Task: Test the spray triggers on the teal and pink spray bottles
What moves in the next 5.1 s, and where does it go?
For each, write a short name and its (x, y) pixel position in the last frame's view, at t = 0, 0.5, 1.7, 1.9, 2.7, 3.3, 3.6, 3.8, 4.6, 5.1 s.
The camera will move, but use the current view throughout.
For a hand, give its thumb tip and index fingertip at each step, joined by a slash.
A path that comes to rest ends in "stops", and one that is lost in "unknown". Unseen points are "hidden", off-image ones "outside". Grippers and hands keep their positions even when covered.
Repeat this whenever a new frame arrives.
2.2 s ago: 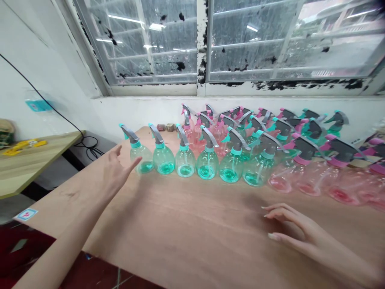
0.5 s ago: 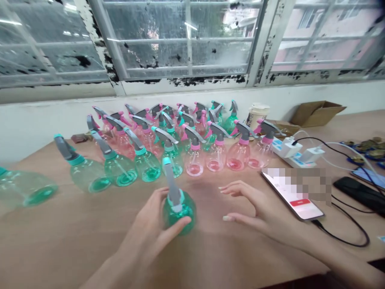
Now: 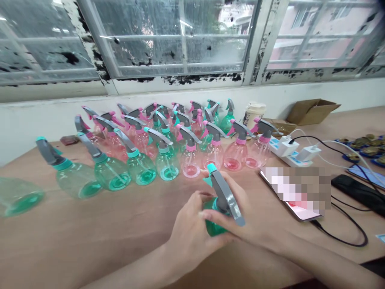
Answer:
teal spray bottle with grey trigger head: (218, 213) (216, 210) (211, 199) (211, 198) (212, 199) stops
left hand: (239, 239)/(224, 207) (212, 240)/(207, 203) (182, 208)/(188, 198) stops
right hand: (204, 211)/(206, 177) (210, 199)/(197, 185) (205, 192)/(192, 178) (206, 192)/(193, 179) (203, 188)/(194, 178) (203, 188)/(202, 183) (209, 190)/(207, 188) (211, 191)/(206, 189) (202, 189)/(197, 183) (201, 188)/(197, 180)

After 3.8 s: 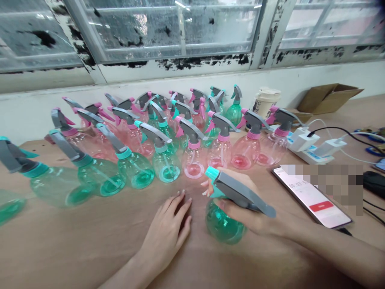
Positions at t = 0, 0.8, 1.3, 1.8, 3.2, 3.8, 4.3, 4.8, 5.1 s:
teal spray bottle with grey trigger head: (227, 215) (225, 213) (225, 214) (225, 213) (225, 214) (171, 257) (44, 268) (20, 213) (30, 201)
pale teal spray bottle with grey trigger head: (57, 184) (57, 184) (57, 184) (57, 184) (57, 184) (57, 184) (57, 184) (57, 184) (58, 193)
left hand: (187, 216)/(193, 201) (187, 216)/(193, 204) (187, 216)/(193, 204) (188, 216)/(193, 203) (193, 224)/(196, 204) outside/(170, 233) outside (0, 225)/outside (14, 211)/outside
right hand: (223, 204)/(217, 203) (212, 202)/(205, 194) (210, 200)/(204, 190) (211, 200)/(205, 193) (210, 200)/(205, 191) outside/(128, 225) outside/(21, 255) (42, 221)/(55, 196) (30, 206)/(63, 168)

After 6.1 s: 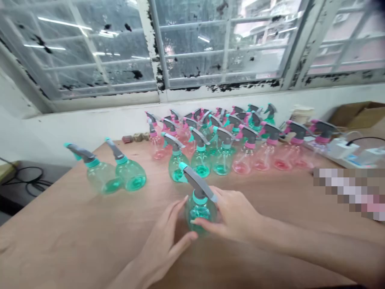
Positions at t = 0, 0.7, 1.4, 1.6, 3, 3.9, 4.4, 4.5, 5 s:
pale teal spray bottle with grey trigger head: (201, 210) (292, 194) (279, 177) (281, 176) stops
left hand: (190, 229)/(187, 200) (289, 216)/(274, 190) (255, 201)/(253, 180) (252, 202)/(249, 184) stops
right hand: (196, 222)/(197, 196) (283, 179)/(284, 171) (278, 165)/(277, 162) (280, 164)/(279, 159) (272, 161)/(266, 159) (275, 158)/(281, 160) (279, 163)/(280, 162) (280, 162)/(287, 162) (278, 165)/(275, 161)

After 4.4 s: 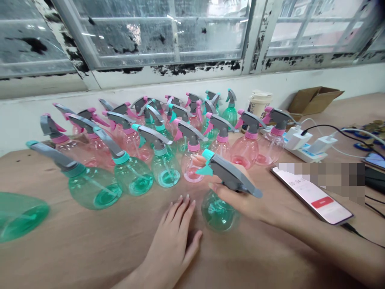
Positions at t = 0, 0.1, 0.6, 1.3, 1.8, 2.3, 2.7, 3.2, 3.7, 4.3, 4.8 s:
pale teal spray bottle with grey trigger head: (220, 203) (220, 203) (221, 205) (220, 203) (221, 205) (220, 205) (220, 205) (221, 206) (221, 205) (168, 242) outside
left hand: (197, 231)/(197, 204) (197, 230)/(197, 204) (196, 230)/(197, 204) (196, 231)/(197, 204) (196, 230)/(197, 204) (196, 230)/(196, 204) (196, 230)/(196, 204) (196, 230)/(196, 204) (197, 232)/(198, 201) (177, 254)/(157, 211) outside
right hand: (214, 186)/(214, 186) (215, 185)/(222, 187) (211, 190)/(206, 186) (202, 185)/(202, 186) (203, 187)/(204, 183) (202, 187)/(204, 185) (203, 186)/(223, 196) (204, 185)/(208, 186) (203, 189)/(192, 167) (106, 258)/(131, 203) outside

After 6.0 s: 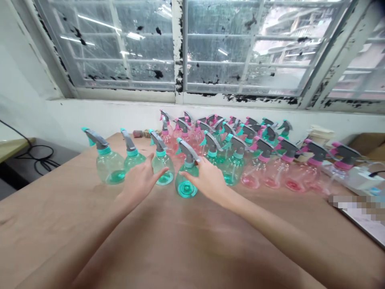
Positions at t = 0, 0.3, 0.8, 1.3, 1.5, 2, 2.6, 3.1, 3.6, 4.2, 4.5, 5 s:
teal spray bottle with grey trigger head: (187, 177) (215, 202) (298, 222) (314, 222) (311, 216) (305, 202) (289, 200) stops
left hand: (166, 166)/(153, 156) (172, 197)/(165, 190) (294, 250)/(277, 200) (320, 247)/(301, 203) (288, 239)/(278, 200) (262, 226)/(261, 203) (262, 226)/(259, 205) (262, 228)/(253, 202) (262, 227)/(256, 198) (263, 227)/(255, 201) (262, 227)/(255, 203) (262, 225)/(260, 197)
right hand: (182, 172)/(192, 164) (211, 200)/(219, 189) (303, 226)/(294, 201) (317, 198)/(311, 184) (310, 198)/(296, 178) (309, 188)/(287, 170) (280, 183)/(274, 171) (283, 180)/(288, 181) (282, 185)/(273, 176) (286, 185)/(269, 166) (287, 187)/(272, 167) (285, 187)/(272, 170)

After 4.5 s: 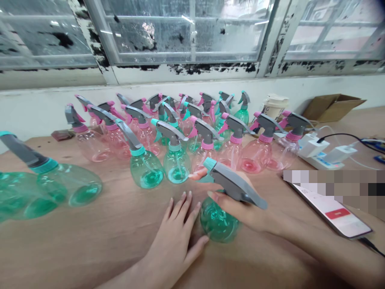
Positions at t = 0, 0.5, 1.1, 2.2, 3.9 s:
teal spray bottle with grey trigger head: (220, 213) (222, 213) (224, 224) (220, 229) (229, 231)
left hand: (206, 237)/(202, 206) (205, 236)/(204, 200) (212, 248)/(207, 206) (221, 258)/(212, 207) (209, 236)/(207, 228)
right hand: (215, 197)/(192, 173) (213, 196)/(193, 177) (216, 207)/(197, 193) (208, 211)/(193, 198) (221, 220)/(200, 209)

